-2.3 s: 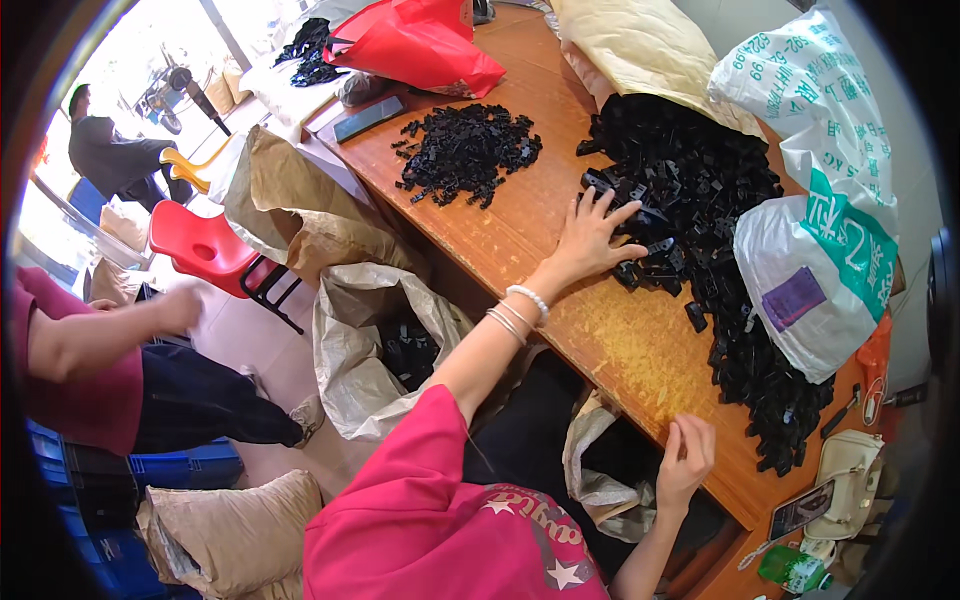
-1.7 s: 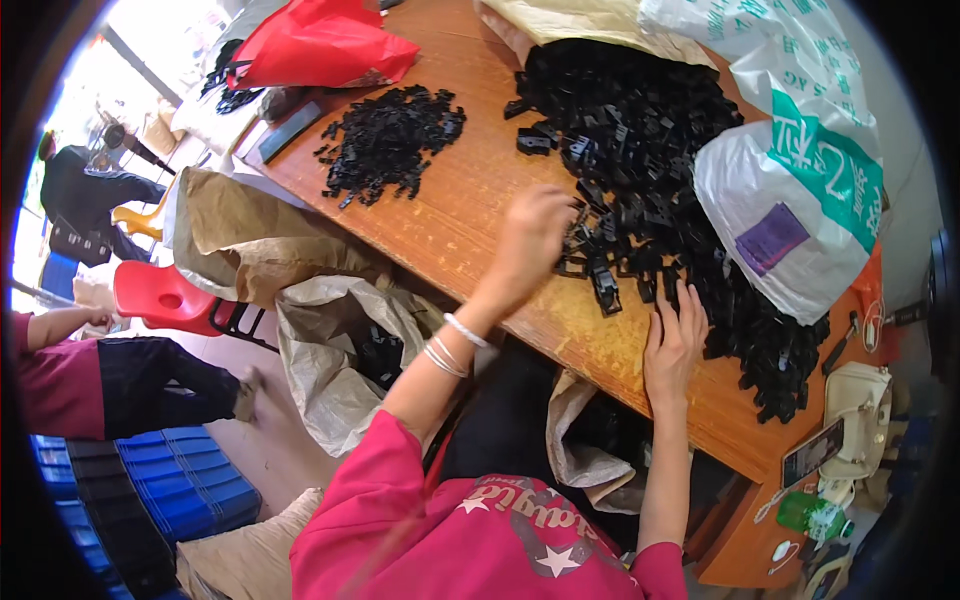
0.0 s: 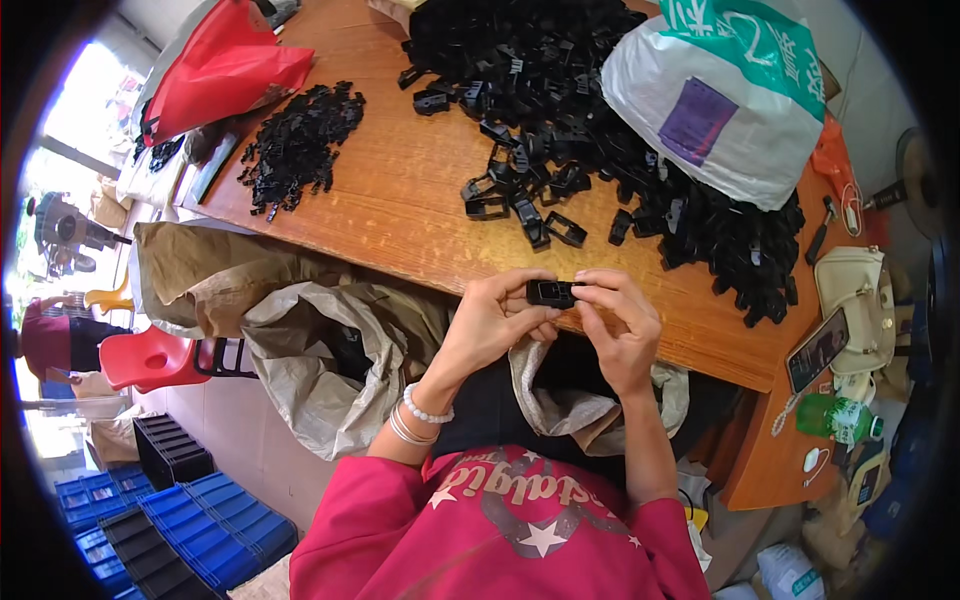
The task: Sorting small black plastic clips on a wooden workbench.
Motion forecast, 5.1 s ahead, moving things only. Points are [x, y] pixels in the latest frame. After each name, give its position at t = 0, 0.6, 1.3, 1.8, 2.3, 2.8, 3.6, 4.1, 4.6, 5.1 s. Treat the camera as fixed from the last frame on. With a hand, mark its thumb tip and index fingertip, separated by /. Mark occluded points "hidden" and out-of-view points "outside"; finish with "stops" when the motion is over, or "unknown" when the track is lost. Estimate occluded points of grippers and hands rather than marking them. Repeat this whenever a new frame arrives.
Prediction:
black plastic clip frame: [540, 292] [549, 303] [564, 312] hidden hidden hidden hidden hidden hidden hidden
black plastic clip insert: [561, 294] [570, 303] [584, 308] hidden hidden hidden hidden hidden hidden hidden
black plastic clip frame: [533, 228] [533, 228] [533, 228] [533, 231] [517, 234] [561, 235] [588, 281] [566, 305] hidden hidden
black plastic clip insert: [619, 226] [619, 226] [619, 226] [619, 226] [612, 235] [600, 224] [622, 268] [582, 305] hidden hidden
black plastic clip frame: [566, 229] [566, 229] [566, 229] [566, 229] [566, 229] [566, 229] [566, 229] [566, 229] [580, 233] [575, 275]
left hand: [550, 311]/[549, 279] [555, 317]/[555, 293] [566, 327]/[575, 293] [521, 244]/[542, 218] [520, 248]/[506, 209] [559, 245]/[558, 209] [590, 300]/[590, 275] [570, 314]/[576, 284] [565, 246]/[573, 224] [560, 285]/[572, 258]
right hand: [581, 302]/[579, 291] [584, 314]/[586, 300] [584, 327]/[591, 302] [619, 283]/[616, 264] [612, 247]/[624, 229] [597, 250]/[600, 234] [620, 290]/[617, 282] [587, 310]/[591, 292] [669, 273]/[672, 255] [661, 304]/[663, 274]

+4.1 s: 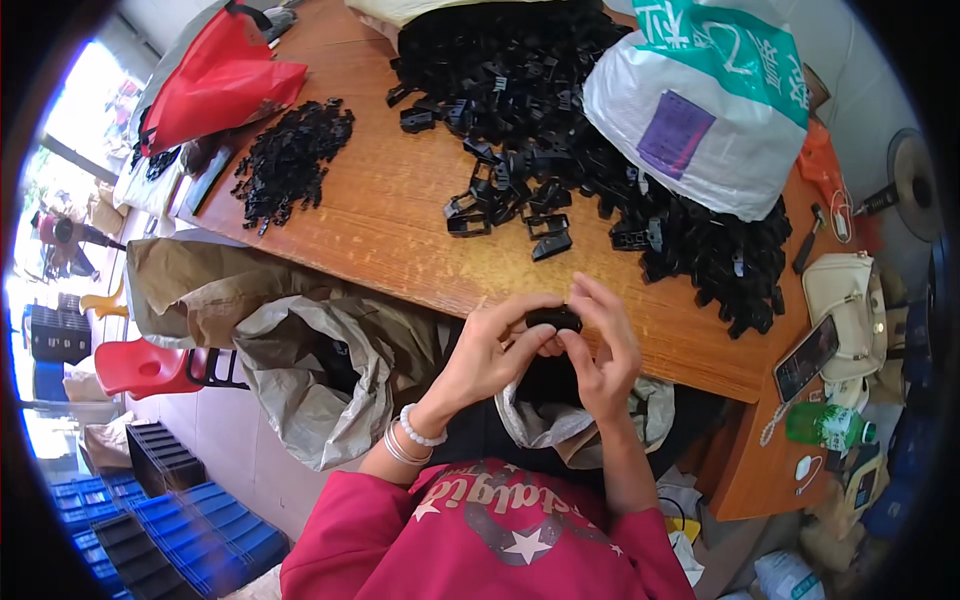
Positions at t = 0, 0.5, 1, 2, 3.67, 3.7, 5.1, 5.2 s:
black plastic clip frame: [550, 246] [559, 247] [553, 289] hidden hidden hidden [552, 346] [553, 352]
black plastic clip insert: hidden hidden [650, 279] [639, 290] [625, 296] [626, 296] [559, 344] [561, 351]
left hand: [548, 327]/[554, 298] [545, 260]/[553, 238] [540, 299]/[553, 272] [117, 188]/[115, 207] [149, 178]/[136, 193] [171, 171]/[169, 177] [555, 356]/[555, 329] [556, 362]/[560, 331]
right hand: [565, 323]/[568, 305] [650, 285]/[653, 267] [643, 316]/[644, 286] [638, 294]/[645, 280] [643, 306]/[630, 282] [644, 307]/[630, 282] [570, 359]/[574, 335] [570, 358]/[572, 333]

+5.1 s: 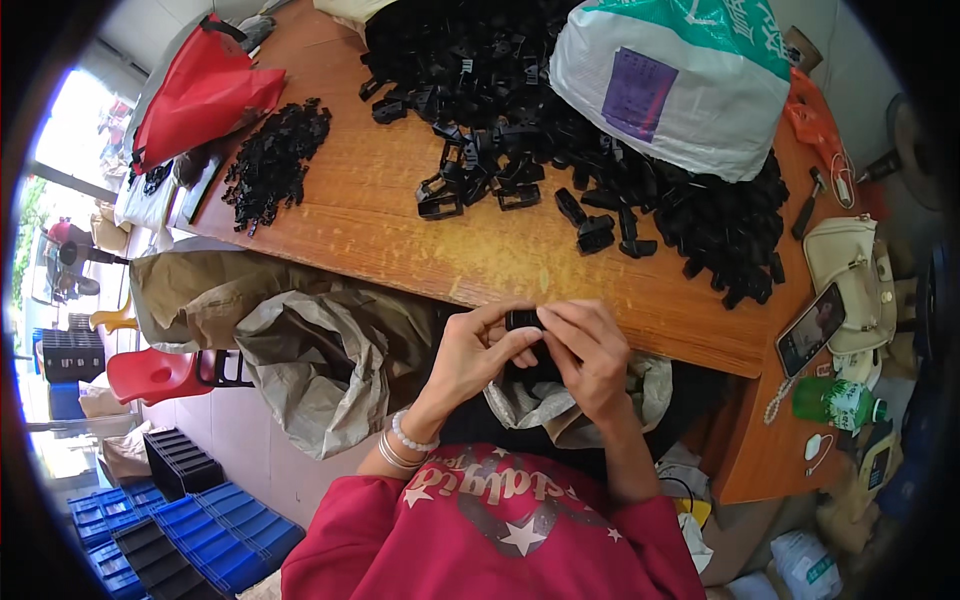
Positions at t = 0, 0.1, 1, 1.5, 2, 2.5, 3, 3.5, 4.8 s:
black plastic clip frame: [519, 196] [519, 196] [504, 252] [548, 306] hidden hidden hidden hidden hidden
black plastic clip insert: [639, 247] [639, 247] [642, 269] [566, 307] hidden hidden hidden hidden hidden
black plastic clip frame: [439, 207] [439, 207] [439, 207] [439, 207] [439, 207] [483, 236] [532, 271] [553, 287] hidden
black plastic clip insert: hidden hidden hidden [594, 240] [594, 240] [596, 246] [565, 269] [573, 285] hidden
left hand: [531, 332]/[531, 305] [533, 338]/[536, 306] [519, 267]/[508, 240] [566, 309]/[574, 295] [492, 260]/[482, 238] [471, 225]/[465, 210] [542, 275]/[543, 256] [556, 302]/[566, 275] [512, 287]/[510, 264]
right hand: [546, 334]/[547, 309] [545, 333]/[546, 308] [638, 272]/[649, 265] [588, 309]/[589, 302] [574, 337]/[572, 320] [607, 257]/[607, 235] [577, 282]/[574, 260] [573, 296]/[572, 266] [560, 301]/[559, 278]

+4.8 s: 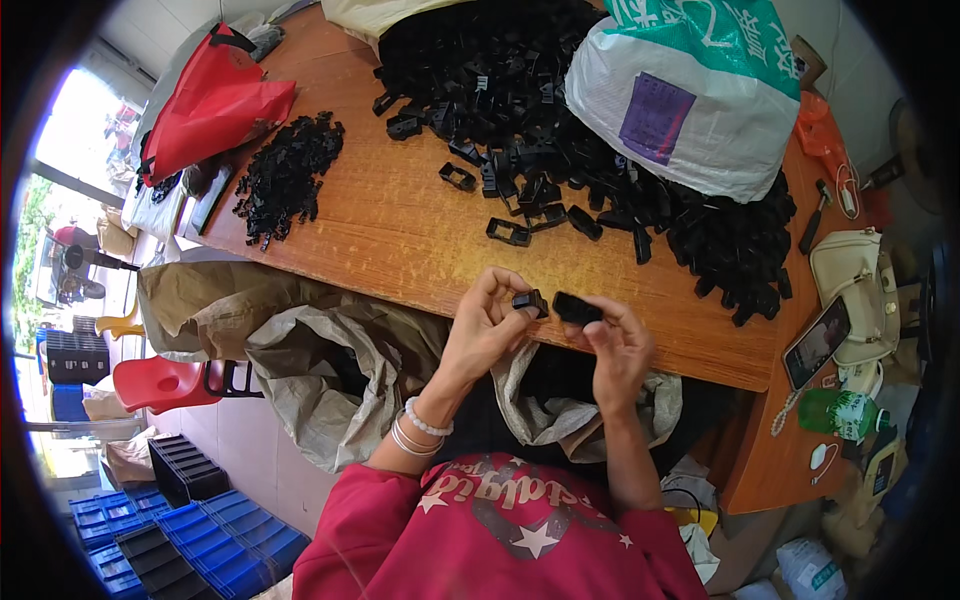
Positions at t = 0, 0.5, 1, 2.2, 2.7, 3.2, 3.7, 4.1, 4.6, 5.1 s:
black plastic clip frame: [530, 303] [534, 319] [534, 326] hidden hidden hidden hidden hidden hidden hidden
black plastic clip insert: [576, 309] [562, 321] [560, 325] hidden hidden hidden hidden hidden hidden hidden
black plastic clip frame: [509, 232] [509, 232] [509, 232] [521, 241] [534, 274] [530, 286] hidden hidden hidden hidden
black plastic clip insert: [585, 222] [585, 222] [585, 222] [589, 225] [556, 279] [550, 289] hidden hidden hidden hidden
black plastic clip frame: [545, 216] [545, 216] [545, 216] [545, 216] [545, 216] [545, 216] [545, 216] [540, 247] [566, 287] [577, 296]
black plastic clip insert: [642, 244] [642, 244] [642, 244] [642, 244] [642, 244] [642, 244] [642, 244] [611, 223] [589, 292] [594, 303]
left hand: [532, 308]/[530, 285] [538, 330]/[542, 296] [549, 345]/[540, 311] [512, 254]/[508, 226] [540, 294]/[543, 264] [536, 298]/[542, 268] [542, 255]/[542, 235] [538, 255]/[524, 256] [570, 304]/[570, 277] [570, 309]/[579, 269]
right hand: [581, 324]/[579, 301] [565, 327]/[563, 310] [566, 334]/[561, 315] [593, 238]/[602, 220] [563, 295]/[569, 271] [564, 301]/[569, 274] [561, 365]/[562, 350] [629, 260]/[635, 241] [597, 299]/[599, 285] [586, 321]/[593, 297]

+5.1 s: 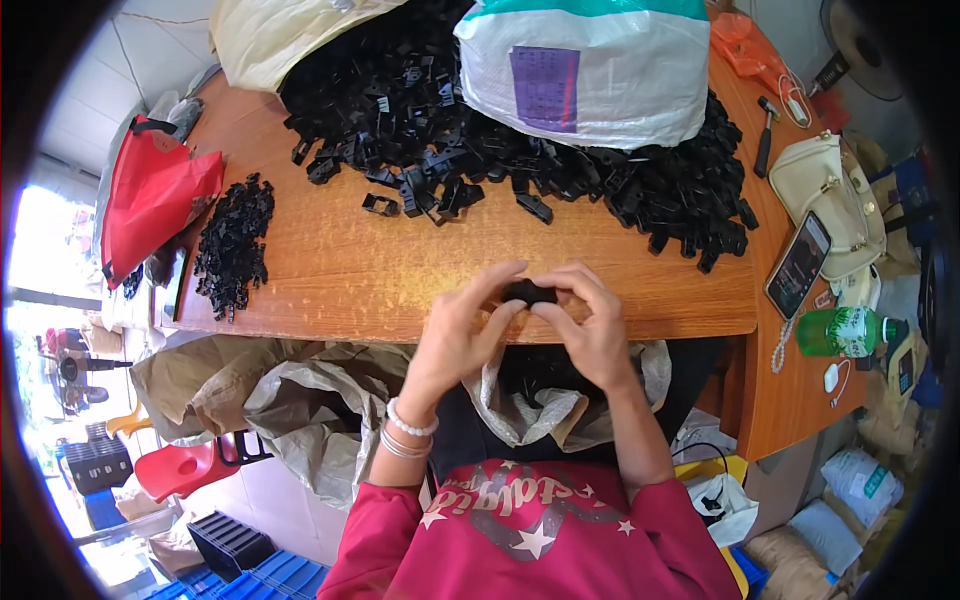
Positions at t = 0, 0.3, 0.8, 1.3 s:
black plastic clip frame: [463, 196] [462, 195] [474, 259] [497, 305]
black plastic clip insert: [534, 207] [534, 207] [519, 251] [511, 284]
left hand: [518, 306]/[515, 264] [464, 201]/[444, 201] [498, 285]/[476, 239] [504, 305]/[498, 284]
right hand: [539, 313]/[539, 287] [542, 250]/[546, 236] [532, 261]/[526, 239] [532, 282]/[519, 267]

